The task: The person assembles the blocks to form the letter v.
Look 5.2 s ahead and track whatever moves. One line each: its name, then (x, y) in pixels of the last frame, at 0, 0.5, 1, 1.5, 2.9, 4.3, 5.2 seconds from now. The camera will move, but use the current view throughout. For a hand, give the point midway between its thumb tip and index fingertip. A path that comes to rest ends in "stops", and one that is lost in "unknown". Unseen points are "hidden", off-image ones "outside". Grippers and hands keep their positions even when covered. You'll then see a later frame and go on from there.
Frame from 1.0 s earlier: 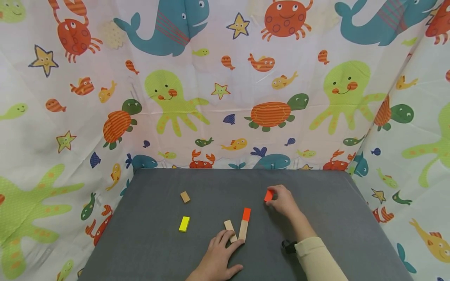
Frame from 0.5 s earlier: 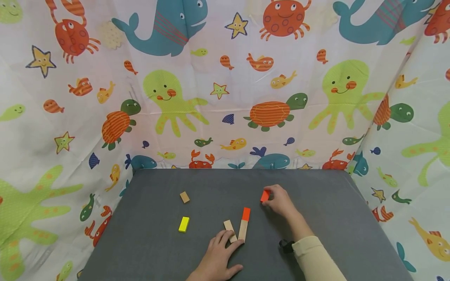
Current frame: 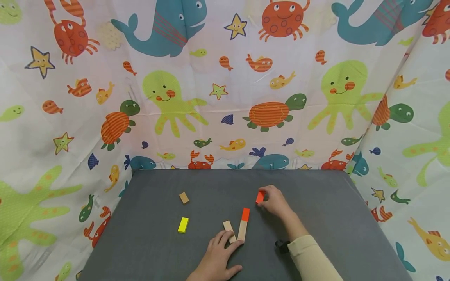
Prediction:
orange block: (260, 197) (256, 197) (252, 198) (250, 199) (247, 202) stops
right hand: (260, 196) (256, 196) (252, 197) (249, 198) (246, 201) (247, 200) (246, 210)

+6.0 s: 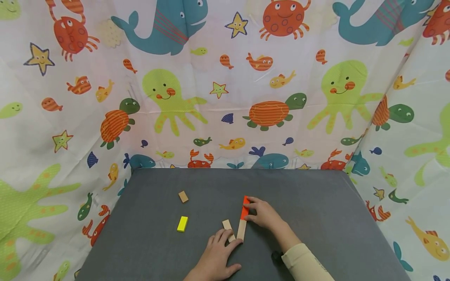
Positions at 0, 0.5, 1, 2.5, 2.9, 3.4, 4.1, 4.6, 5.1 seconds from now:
left hand: (245, 251) (246, 249) (242, 238) (212, 222) (205, 220) (196, 216) (187, 223) (189, 222) (190, 221)

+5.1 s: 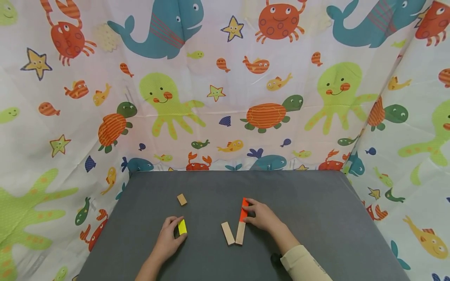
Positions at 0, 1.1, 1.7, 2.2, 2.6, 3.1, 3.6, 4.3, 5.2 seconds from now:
yellow block: (182, 227) (190, 222) (195, 219) (200, 216) (205, 214) (212, 210) (217, 210) (222, 214) (221, 215)
left hand: (189, 224) (196, 218) (201, 216) (206, 214) (210, 211) (217, 207) (222, 208) (227, 212) (227, 213)

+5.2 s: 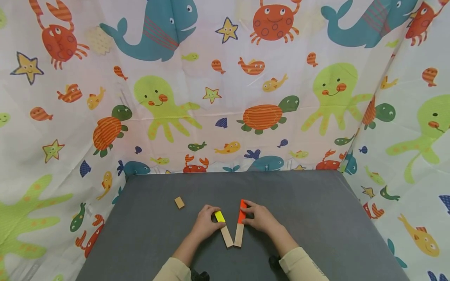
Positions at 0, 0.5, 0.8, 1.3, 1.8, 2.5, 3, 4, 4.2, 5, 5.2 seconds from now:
left hand: (225, 215) (226, 216) (224, 214) (218, 208) (211, 203) (202, 202) (196, 202) (187, 200) stops

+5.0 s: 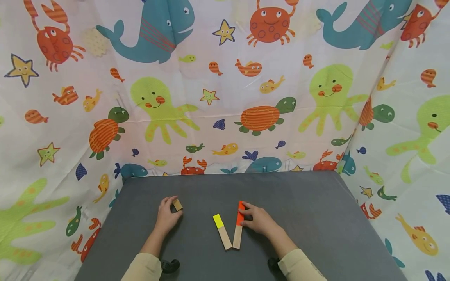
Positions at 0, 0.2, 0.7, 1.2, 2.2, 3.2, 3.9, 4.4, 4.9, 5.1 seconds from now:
short plain wooden block: (177, 205) (177, 205) (178, 206) (181, 208) (193, 203) (204, 202) (209, 204) (212, 207) stops
left hand: (182, 203) (183, 203) (183, 203) (184, 204) (198, 200) (208, 200) (213, 202) (216, 205) stops

